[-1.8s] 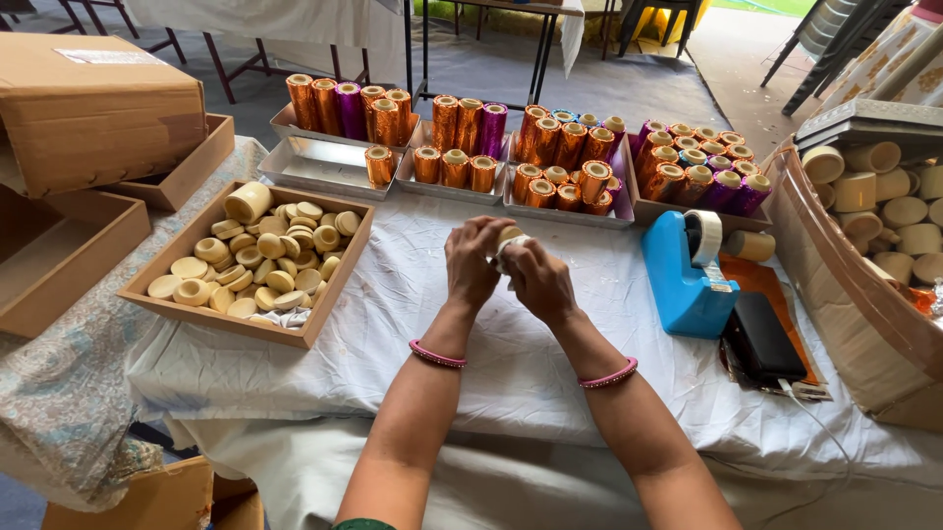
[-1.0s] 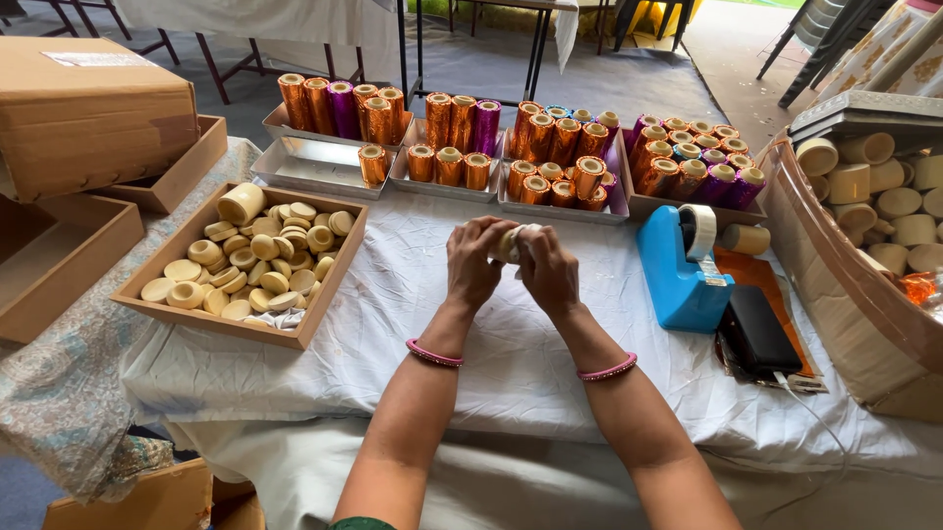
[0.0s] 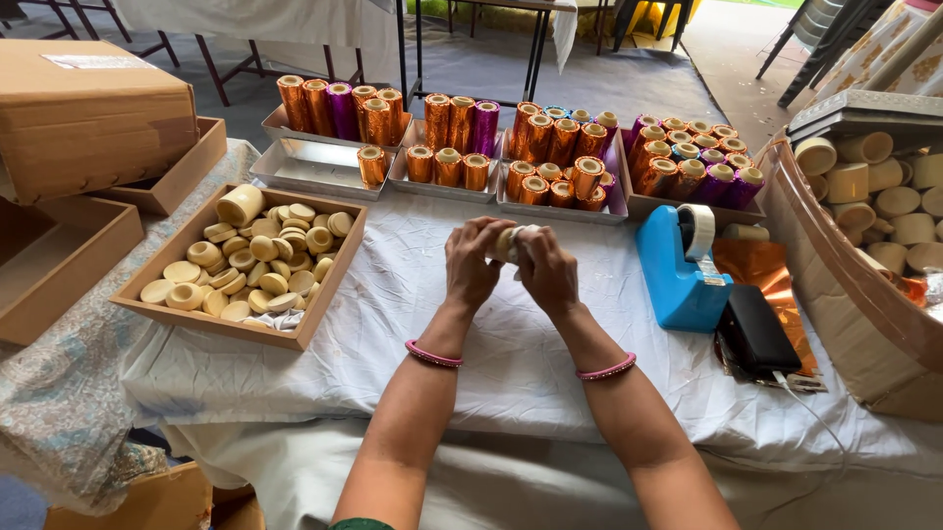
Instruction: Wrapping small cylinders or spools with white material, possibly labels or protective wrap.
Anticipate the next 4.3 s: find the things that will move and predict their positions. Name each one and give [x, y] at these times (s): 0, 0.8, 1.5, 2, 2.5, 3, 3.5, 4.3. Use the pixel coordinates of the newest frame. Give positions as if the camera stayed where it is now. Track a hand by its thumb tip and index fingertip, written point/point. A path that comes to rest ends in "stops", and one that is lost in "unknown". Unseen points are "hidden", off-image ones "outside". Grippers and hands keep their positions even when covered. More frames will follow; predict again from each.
cream cylinder: [497, 240] [497, 242] [480, 234] stops
left hand: [511, 253]/[513, 225] [511, 255]/[514, 229] [480, 222]/[474, 222] [481, 221]/[475, 220] [482, 226]/[469, 215] [487, 226]/[475, 219] [499, 237]/[476, 214] [486, 239]/[491, 215]
right hand: [517, 244]/[524, 235] [511, 250]/[517, 240] [507, 249]/[508, 225] [519, 236]/[523, 219] [518, 245]/[518, 228] [513, 251]/[513, 228] [520, 249]/[520, 226] [505, 250]/[500, 231]

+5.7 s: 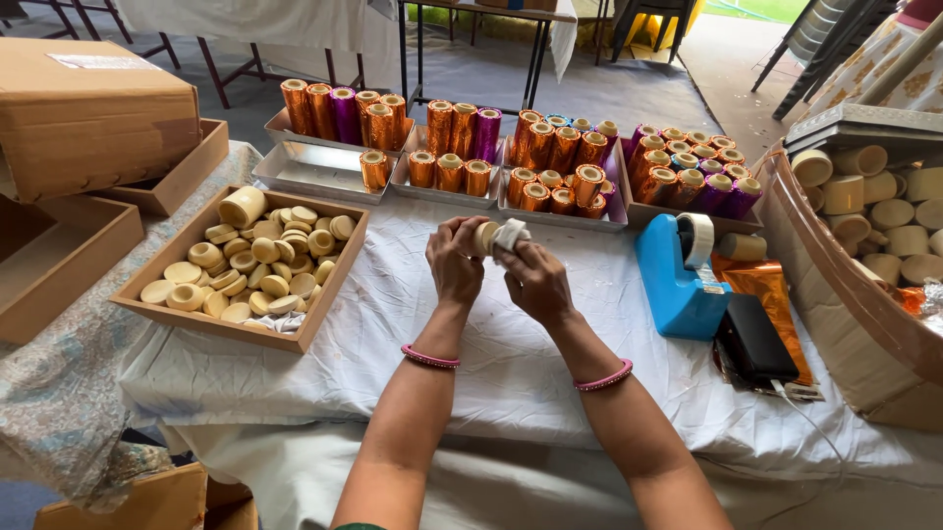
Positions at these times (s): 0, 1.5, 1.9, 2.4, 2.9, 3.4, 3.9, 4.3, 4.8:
cream cylinder: [482, 237] [486, 237] [494, 243] [473, 234] [480, 232] [481, 239] [478, 245] [476, 237] [456, 240]
small white cloth: [510, 237] [515, 237] [532, 226] [515, 236] [505, 273] [519, 235] [517, 237] [514, 265] [500, 239]
left hand: [484, 251]/[488, 221] [491, 250]/[490, 219] [486, 248]/[502, 224] [495, 241]/[463, 217] [479, 227]/[464, 217] [484, 229]/[471, 228] [472, 227]/[464, 224] [479, 233]/[450, 221] [445, 222]/[435, 228]
right hand: [506, 263]/[496, 247] [515, 259]/[509, 258] [523, 247]/[520, 224] [517, 266]/[505, 246] [510, 251]/[503, 244] [509, 253]/[511, 229] [513, 256]/[504, 235] [518, 248]/[515, 240] [504, 269]/[486, 244]

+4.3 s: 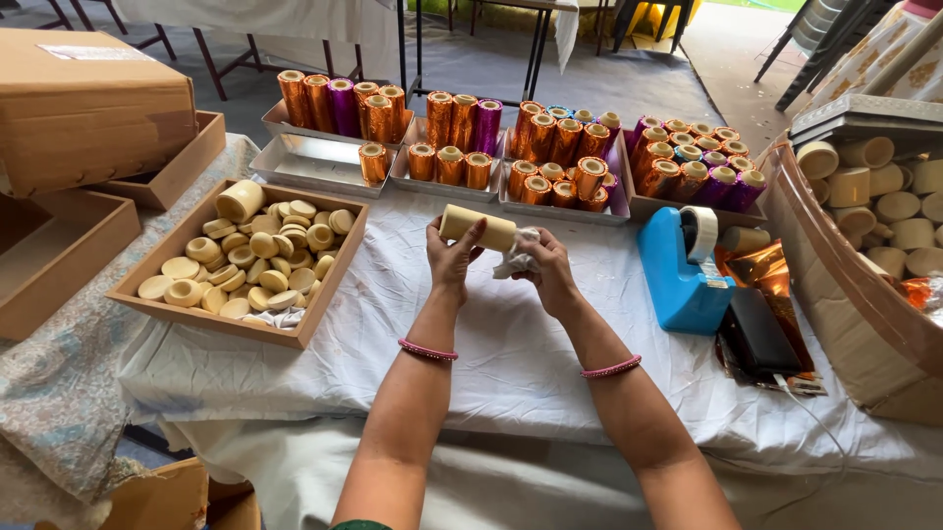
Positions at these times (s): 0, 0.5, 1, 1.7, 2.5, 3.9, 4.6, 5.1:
cream cylinder: [479, 230] [459, 232] [466, 230] [478, 232] stops
small white cloth: [517, 258] [504, 231] [517, 251] [503, 274] [517, 222] [514, 261] [525, 222] [513, 245]
left hand: [482, 225]/[453, 213] [448, 214]/[438, 220] [454, 214]/[451, 215] [466, 213]/[463, 214] [478, 215]/[478, 219] [481, 222]/[472, 216] [477, 219]/[464, 204] [481, 221]/[477, 215]
right hand: [522, 241]/[518, 232] [507, 261]/[490, 236] [521, 247]/[520, 230] [511, 247]/[502, 241] [506, 248]/[508, 220] [513, 250]/[512, 223] [519, 242]/[511, 218] [507, 248]/[506, 220]

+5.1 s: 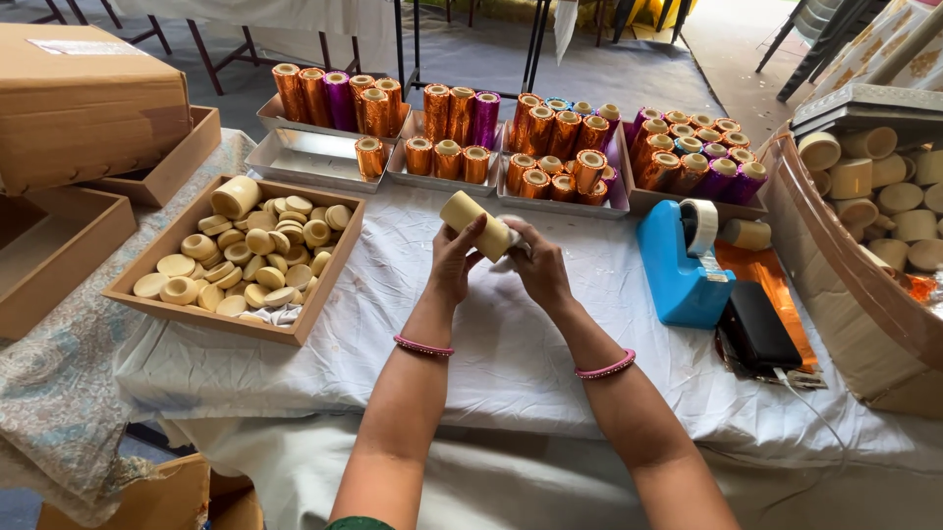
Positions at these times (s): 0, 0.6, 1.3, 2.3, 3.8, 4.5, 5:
small white cloth: [511, 243] [498, 223] [501, 221] [523, 218] [514, 227] [522, 223] [504, 234]
left hand: [479, 219]/[475, 214] [488, 227]/[478, 202] [488, 229]/[482, 202] [505, 247]/[501, 209] [490, 241]/[497, 215] stops
right hand: [505, 247]/[505, 218] [485, 258]/[479, 226] [490, 252]/[490, 223] [511, 237]/[518, 215] [509, 246]/[509, 235] [516, 241]/[516, 232] [494, 261]/[503, 258]

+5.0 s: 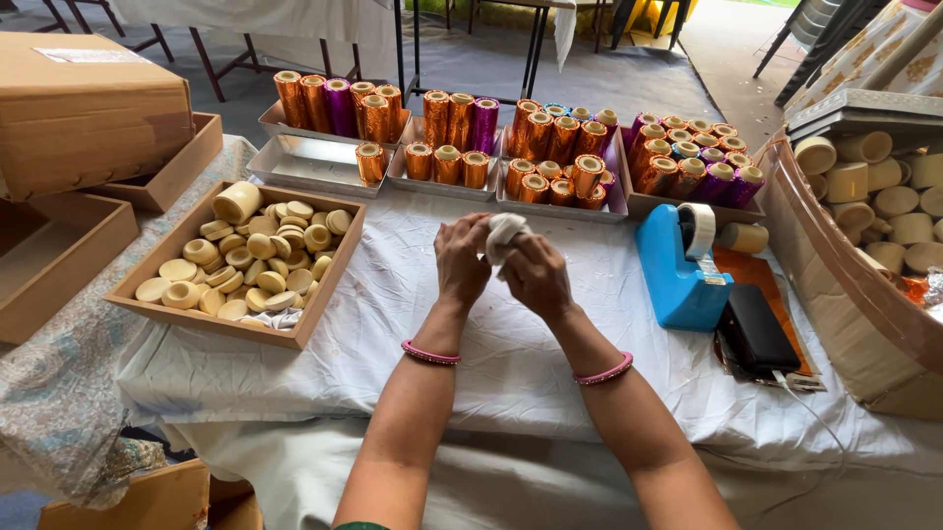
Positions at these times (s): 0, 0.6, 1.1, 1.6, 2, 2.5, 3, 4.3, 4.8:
small white cloth: [505, 234] [518, 227] [511, 226] [527, 222] [518, 225] [507, 236] [523, 229] [509, 238] [506, 238]
right hand: [495, 261]/[504, 258] [507, 251]/[513, 245] [505, 250]/[503, 244] [518, 242]/[520, 229] [511, 247]/[510, 233] [505, 258]/[502, 255] [517, 251]/[519, 245] [510, 262]/[511, 256] [500, 261]/[500, 255]

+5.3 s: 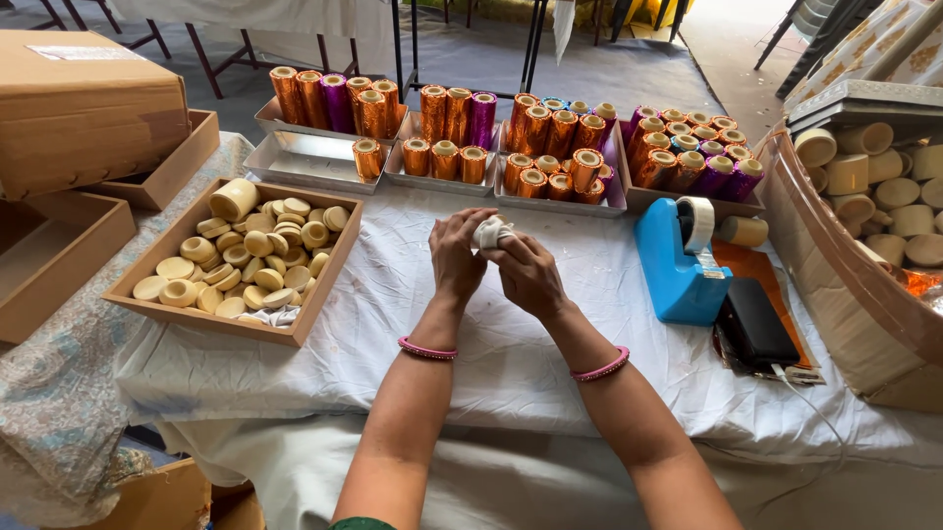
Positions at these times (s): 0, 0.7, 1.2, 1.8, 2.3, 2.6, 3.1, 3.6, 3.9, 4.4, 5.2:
small white cloth: [492, 233] [519, 225] [507, 261] [510, 263] [517, 261] [516, 248] [506, 221] [496, 229] [514, 223] [510, 232] [507, 236]
left hand: [488, 242]/[493, 211] [489, 224]/[458, 201] [469, 214]/[464, 210] [475, 219]/[470, 210] [480, 221]/[468, 204] [481, 221]/[451, 210] [496, 236]/[486, 204] [485, 233]/[476, 202] [496, 239]/[489, 207] [501, 246]/[502, 214] [496, 244]/[499, 210]
right hand: [495, 257]/[485, 252] [517, 243]/[512, 222] [513, 240]/[510, 223] [518, 241]/[514, 225] [524, 237]/[528, 222] [512, 246]/[508, 229] [508, 245]/[499, 225] [495, 253]/[484, 229] [512, 245]/[505, 222] [514, 236]/[514, 227] [518, 249]/[511, 245]

